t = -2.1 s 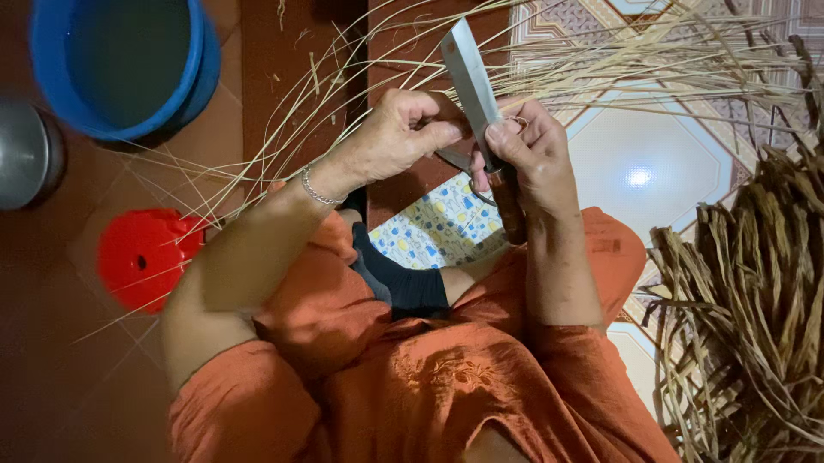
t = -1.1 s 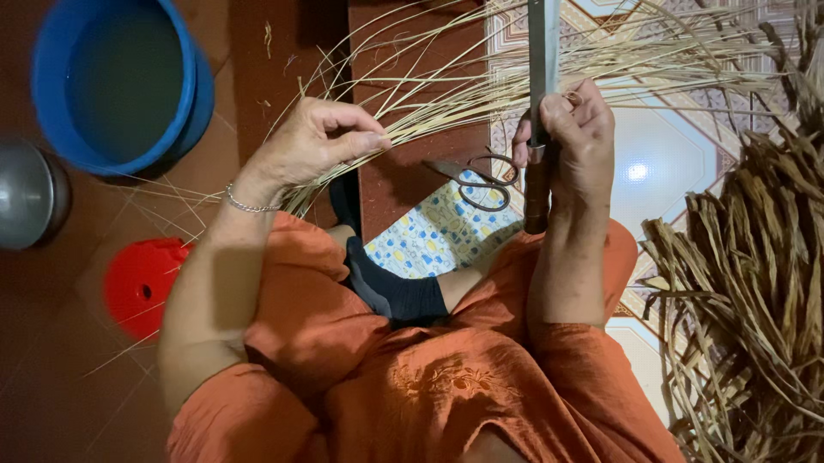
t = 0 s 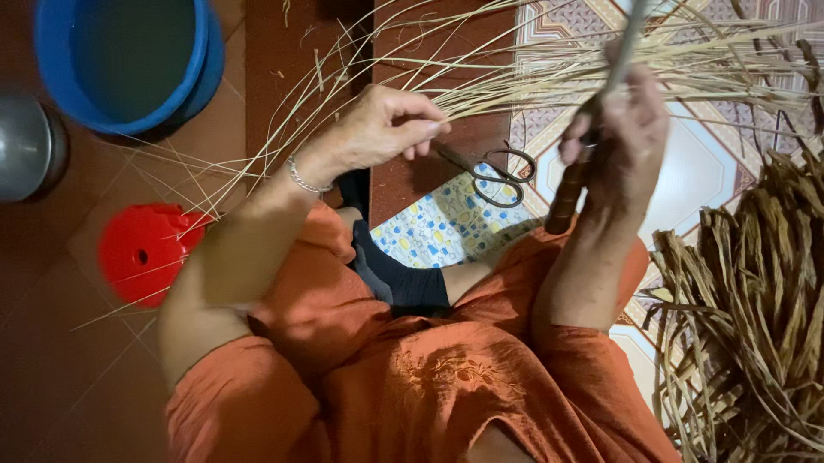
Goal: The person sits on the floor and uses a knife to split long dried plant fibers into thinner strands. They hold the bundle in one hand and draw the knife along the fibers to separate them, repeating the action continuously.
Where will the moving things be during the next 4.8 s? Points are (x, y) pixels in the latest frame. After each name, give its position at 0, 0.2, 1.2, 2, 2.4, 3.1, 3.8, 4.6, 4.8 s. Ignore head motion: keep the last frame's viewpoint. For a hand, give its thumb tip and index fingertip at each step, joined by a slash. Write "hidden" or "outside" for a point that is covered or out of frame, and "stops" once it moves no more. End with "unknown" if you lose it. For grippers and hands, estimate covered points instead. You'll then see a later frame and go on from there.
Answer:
knife with wooden handle: (601, 109) (515, 127) (571, 114) (476, 141) (575, 114) (489, 128) (544, 111) (513, 119) (522, 116)
long pale fiber strand: (502, 103) (497, 108) (496, 107) (486, 107) (476, 108) (465, 111) (429, 100) (364, 141) (335, 145)
left hand: (436, 128)/(444, 130) (453, 126)/(458, 130) (427, 129)/(440, 129) (446, 118)/(458, 112) (430, 131)/(430, 136) (427, 121)/(437, 116) (377, 118)/(388, 111) (412, 130)/(421, 133) (397, 124)/(407, 121)
right hand: (601, 92)/(598, 71) (515, 125)/(513, 108) (576, 94)/(586, 90) (478, 130)/(478, 104) (580, 87)/(588, 84) (490, 117)/(493, 107) (549, 90)/(556, 84) (512, 105)/(524, 96) (529, 100)/(539, 88)

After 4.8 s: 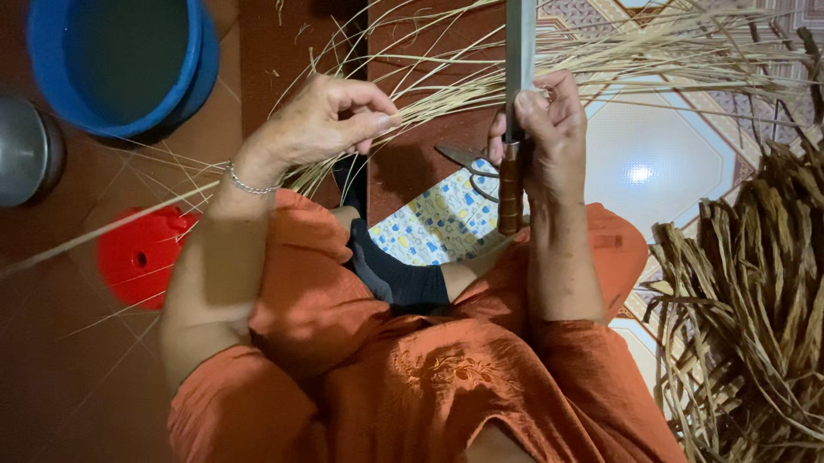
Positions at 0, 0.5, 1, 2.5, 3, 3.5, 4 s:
knife with wooden handle: (516, 113) (488, 123) (461, 138) (486, 120) (529, 108) (555, 108) (497, 115)
long pale fiber strand: (328, 144) (429, 119) (427, 122) (418, 129) (388, 124) (444, 88) (307, 96)
left hand: (390, 122)/(401, 119) (424, 119)/(427, 121) (420, 129)/(423, 131) (424, 132)/(434, 129) (398, 121)/(405, 122) (392, 102)/(395, 98) (392, 99)/(403, 80)
right hand: (523, 97)/(533, 84) (485, 115)/(491, 97) (466, 130)/(466, 111) (487, 112)/(494, 109) (535, 91)/(543, 87) (559, 84)/(558, 60) (498, 104)/(495, 89)

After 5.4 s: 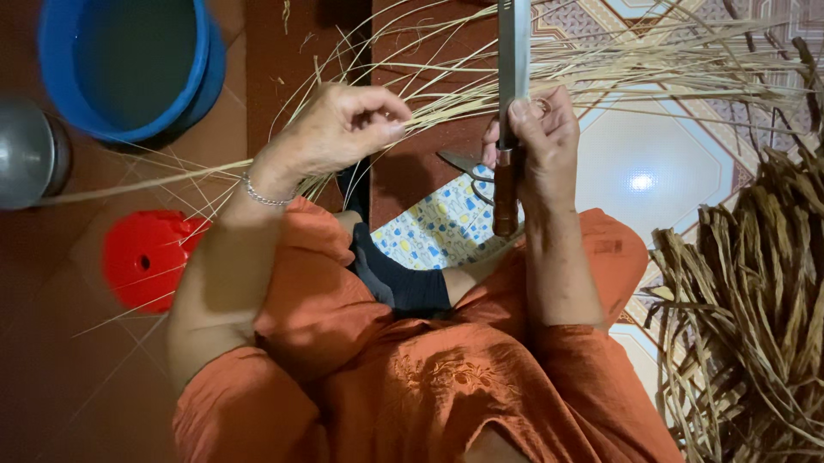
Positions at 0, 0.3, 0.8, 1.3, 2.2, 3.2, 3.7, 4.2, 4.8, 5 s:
knife with wooden handle: (511, 113) (461, 138) (505, 116) (532, 110) (471, 133) (540, 109) (599, 107) (533, 108) (561, 106) (615, 101)
long pale fiber strand: (360, 134) (370, 150) (352, 155) (321, 151) (427, 126) (401, 124) (408, 106) (428, 131) (438, 118) (412, 113)
left hand: (403, 130)/(409, 123) (434, 137)/(442, 133) (415, 133)/(421, 131) (385, 126)/(388, 125) (422, 130)/(431, 125) (395, 127)/(400, 121) (348, 111)/(356, 113) (415, 141)/(422, 123) (404, 123)/(418, 116) (397, 112)/(408, 103)
right hand: (510, 103)/(520, 101) (465, 132)/(471, 127) (504, 106)/(515, 104) (542, 93)/(552, 92) (473, 125)/(481, 108) (548, 95)/(551, 98) (610, 82)/(613, 93) (539, 95)/(546, 99) (569, 87)/(573, 89) (629, 71)/(628, 70)

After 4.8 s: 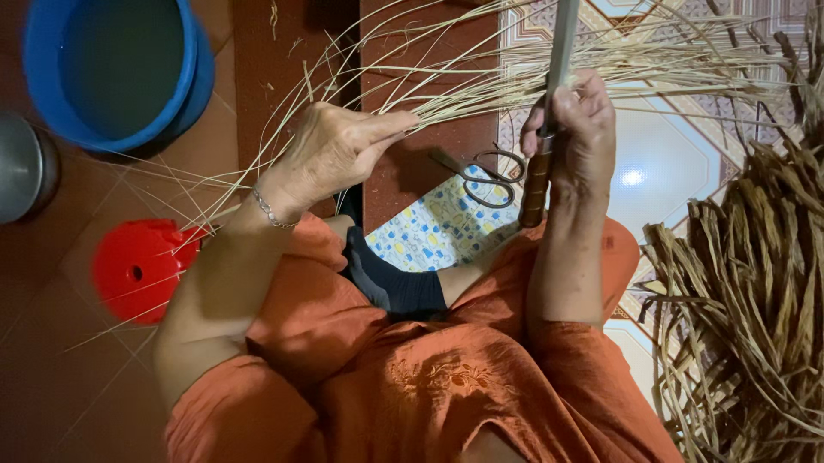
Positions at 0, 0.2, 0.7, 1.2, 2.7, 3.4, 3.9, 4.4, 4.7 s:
knife with wooden handle: (552, 107) (606, 101) (521, 119) (572, 104) (526, 110) (746, 130) (767, 138) (739, 131) (737, 127)
long pale fiber strand: (431, 121) (406, 116) (349, 129) (281, 145) (429, 125) (471, 48) hidden hidden hidden
left hand: (398, 127)/(412, 119) (391, 116)/(401, 107) (374, 113)/(394, 91) (356, 103)/(384, 79) (406, 135)/(416, 131) (475, 58)/(491, 53) (518, 57)/(513, 52) (455, 113)/(460, 102) (462, 110)/(466, 105)
right hand: (560, 88)/(564, 90) (619, 71)/(618, 70) (520, 111)/(571, 37) (573, 87)/(594, 47) (536, 106)/(545, 93) (794, 108)/(787, 108) outside/(822, 109) (805, 96)/(798, 98) (798, 96)/(802, 82)

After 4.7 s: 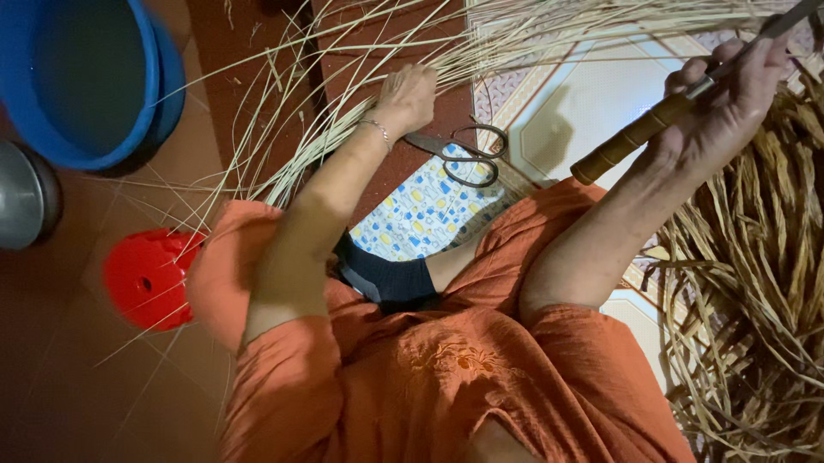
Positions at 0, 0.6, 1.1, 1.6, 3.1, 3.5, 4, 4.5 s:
knife with wooden handle: (703, 86) (547, 86) (430, 119) (625, 91) (397, 140) (421, 120) (448, 106) (401, 132)
long pale fiber strand: (435, 71) (440, 67) (434, 84) (452, 86) (438, 88) (437, 88) (425, 91) (422, 92)
left hand: (422, 94)/(426, 87) (404, 75)/(405, 78) (389, 115)/(387, 113) (375, 132)/(380, 135) (370, 128)/(364, 143) (361, 132)/(367, 129) (340, 135)/(347, 133) (363, 131)/(369, 129)
right hand: (764, 46)/(770, 29) (550, 81)/(537, 58) (431, 115)/(434, 85) (644, 57)/outside (393, 132)/(393, 118) (419, 111)/(423, 102) (449, 90)/(457, 86) (399, 122)/(409, 113)

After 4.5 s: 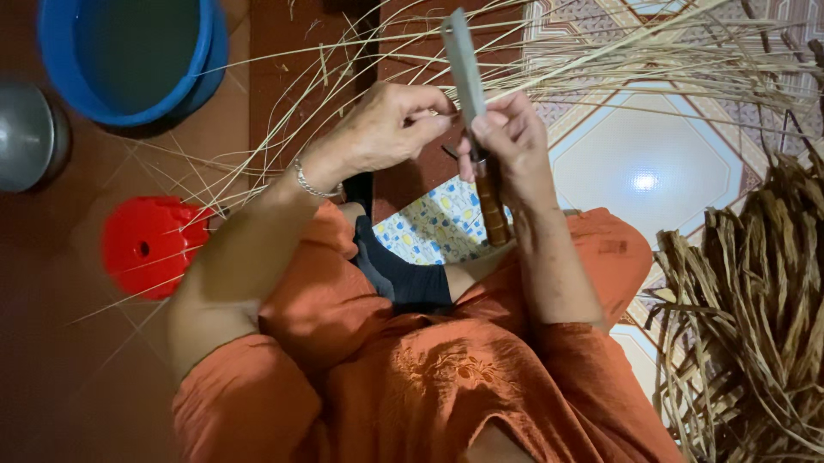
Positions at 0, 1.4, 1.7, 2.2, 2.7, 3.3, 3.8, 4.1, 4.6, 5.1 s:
knife with wooden handle: (476, 129) (488, 117) (480, 123) (541, 106) (607, 98) (464, 135) (509, 112) (559, 103) (465, 130) (509, 112)
long pale fiber strand: (505, 94) (454, 110) (448, 116) (426, 111) (429, 95) (490, 98) (493, 96) (476, 89) (451, 114) (453, 109)
left hand: (440, 123)/(443, 122) (432, 124)/(434, 118) (436, 124)/(436, 126) (410, 118)/(413, 119) (389, 111)/(391, 102) (428, 117)/(416, 126) (415, 114)/(423, 115) (390, 108)/(398, 110) (442, 124)/(444, 124) (425, 120)/(433, 121)
right hand: (479, 119)/(487, 112) (486, 112)/(497, 105) (479, 116)/(488, 108) (545, 88)/(556, 82) (617, 70)/(623, 73) (466, 128)/(466, 111) (517, 100)/(520, 97) (561, 80)/(565, 81) (471, 120)/(477, 112) (514, 100)/(520, 95)

